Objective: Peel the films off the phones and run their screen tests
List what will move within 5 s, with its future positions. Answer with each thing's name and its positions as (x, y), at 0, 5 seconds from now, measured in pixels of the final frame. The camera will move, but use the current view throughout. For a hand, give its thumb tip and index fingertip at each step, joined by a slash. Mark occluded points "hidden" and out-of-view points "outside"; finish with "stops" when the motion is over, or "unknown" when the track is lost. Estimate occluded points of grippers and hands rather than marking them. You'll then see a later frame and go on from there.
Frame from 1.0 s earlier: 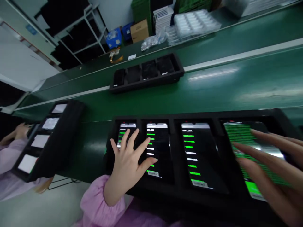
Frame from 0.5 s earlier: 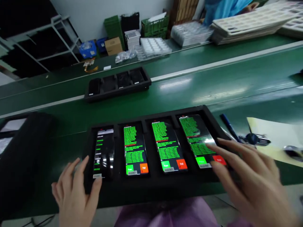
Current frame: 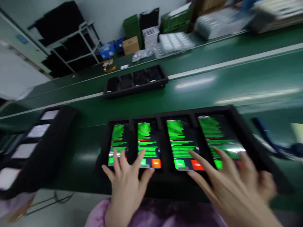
left hand: (142, 166)/(140, 150) (119, 161)/(113, 148)

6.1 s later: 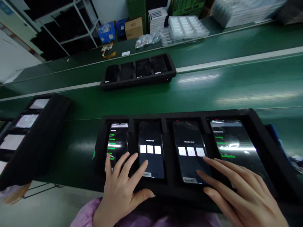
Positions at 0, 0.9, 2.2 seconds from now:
left hand: (152, 189)/(146, 162) (145, 183)/(147, 162) (129, 179)/(122, 160)
right hand: (206, 185)/(199, 172) (207, 174)/(202, 159) (273, 205)/(266, 186)

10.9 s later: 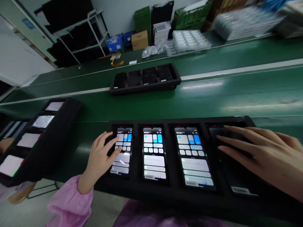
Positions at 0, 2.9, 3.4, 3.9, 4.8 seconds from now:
black foam tray of four phones with green sticker: (172, 156) (169, 161) (167, 102) stops
left hand: (118, 147)/(119, 138) (100, 179)/(94, 154) (117, 110)/(114, 107) (114, 124)/(112, 120) (260, 210)/(261, 216)

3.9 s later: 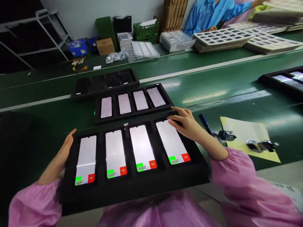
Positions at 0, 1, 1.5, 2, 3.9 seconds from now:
clear plastic film: hidden hidden hidden (153, 128) (133, 150)
left hand: (74, 132)/(75, 129) (184, 168)/(186, 173) unknown
right hand: (170, 120)/(168, 120) (198, 166)/(194, 178) unknown

